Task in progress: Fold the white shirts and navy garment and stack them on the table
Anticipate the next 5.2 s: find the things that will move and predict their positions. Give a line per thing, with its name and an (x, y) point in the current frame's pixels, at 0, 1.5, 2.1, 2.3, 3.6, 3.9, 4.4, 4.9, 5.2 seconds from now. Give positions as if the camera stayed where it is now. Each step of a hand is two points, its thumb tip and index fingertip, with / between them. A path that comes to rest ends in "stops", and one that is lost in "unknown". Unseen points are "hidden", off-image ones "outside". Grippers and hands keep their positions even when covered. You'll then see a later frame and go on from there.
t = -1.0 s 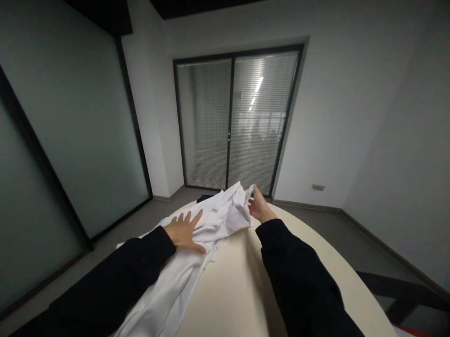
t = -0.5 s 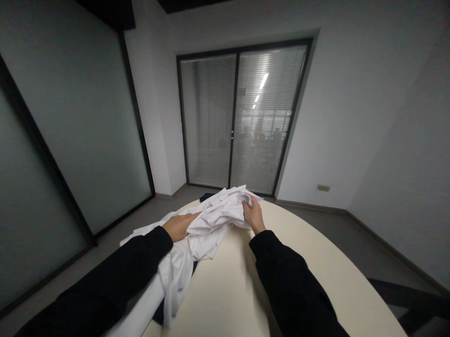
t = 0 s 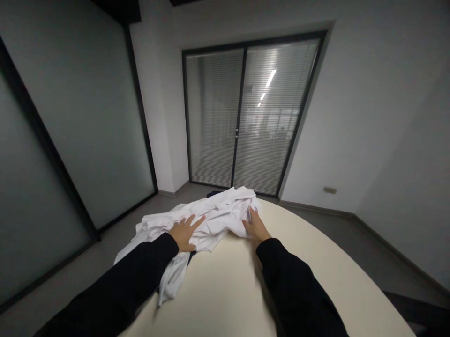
white button-up shirt: (200, 227) (196, 227) (196, 227) (196, 227) (196, 227) (196, 227) (197, 226) (198, 224) (211, 230)
left hand: (191, 250)/(204, 219) (249, 261)/(251, 248) (249, 261)/(251, 249) unknown
right hand: (244, 221)/(248, 206) (275, 273)/(273, 253) stops

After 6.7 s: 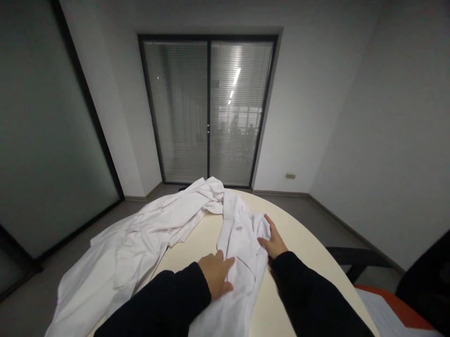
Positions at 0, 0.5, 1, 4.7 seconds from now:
left hand: (231, 291)/(233, 264) (235, 246)/(233, 228) (199, 227)/(205, 224) (221, 260)/(227, 245)
right hand: (260, 238)/(265, 214) (261, 233)/(259, 218) (281, 233)/(278, 216) (276, 214)/(276, 214)

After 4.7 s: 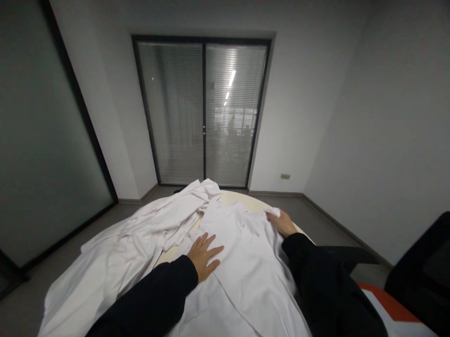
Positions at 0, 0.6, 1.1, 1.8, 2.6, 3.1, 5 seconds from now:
white button-up shirt: (240, 270) (241, 269) (239, 274) (239, 285) (239, 287) (242, 290) (240, 283)
left hand: (216, 262)/(222, 247) (219, 267)/(224, 248) (212, 279)/(213, 253) (197, 282)/(202, 273) (177, 293)/(186, 278) outside/(165, 305) (201, 237)/(202, 233)
right hand: (269, 215)/(270, 215) (263, 226)/(261, 218) (274, 234)/(277, 229) (291, 260)/(295, 254) (301, 258)/(306, 259) unknown

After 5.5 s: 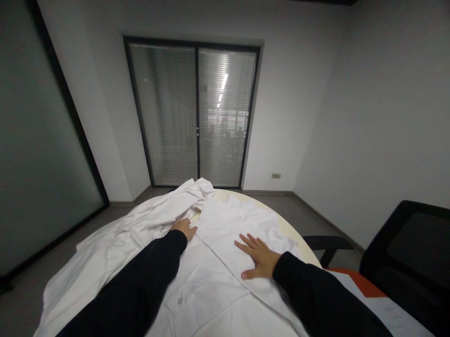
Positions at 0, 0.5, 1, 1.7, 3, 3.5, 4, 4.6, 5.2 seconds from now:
white button-up shirt: (229, 268) (227, 268) (239, 269) (229, 264) (239, 268) (246, 264) stops
left hand: (195, 227)/(190, 226) (198, 220)/(197, 213) (222, 239)/(222, 231) (206, 270)/(210, 262) outside/(233, 334) outside/(257, 298) (240, 329)/(249, 278) (236, 298)/(240, 259) (231, 292)/(237, 259)
right hand: (246, 280)/(236, 242) (244, 287)/(231, 245) (237, 244)/(233, 234) (225, 221)/(222, 215) (232, 241)/(228, 230) (264, 232)/(265, 231) (276, 230)/(284, 235) (278, 234)/(283, 234) (271, 227)/(280, 232)

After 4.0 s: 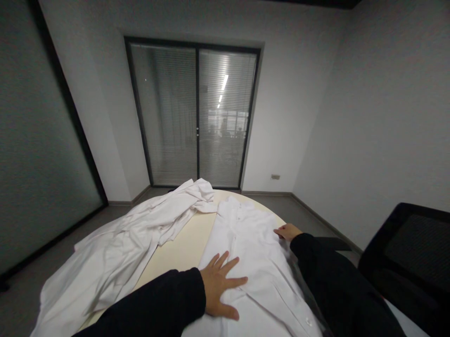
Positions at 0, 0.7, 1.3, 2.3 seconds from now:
left hand: (238, 330)/(247, 279) (234, 300)/(239, 260) (230, 293)/(236, 260) (239, 292)/(246, 263)
right hand: (275, 231)/(282, 237) (277, 235)/(281, 236) (270, 229)/(278, 233) (273, 225)/(269, 219)

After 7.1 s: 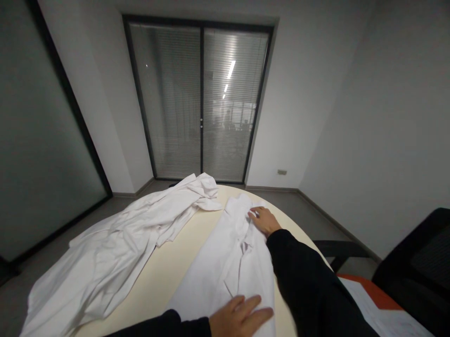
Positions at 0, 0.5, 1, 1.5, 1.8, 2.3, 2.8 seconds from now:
white button-up shirt: (236, 267) (238, 270) (235, 278) (235, 276) stops
left hand: outside/(269, 322) (236, 325)/(242, 297) outside/(237, 326) outside/(229, 316) outside/(236, 309) outside/(226, 322) outside/(226, 325)
right hand: (250, 214)/(252, 210) (244, 223)/(248, 215) (246, 231)/(244, 223) (255, 231)/(249, 222) (253, 232)/(250, 230) (249, 232)/(245, 231) (245, 238)/(243, 240)

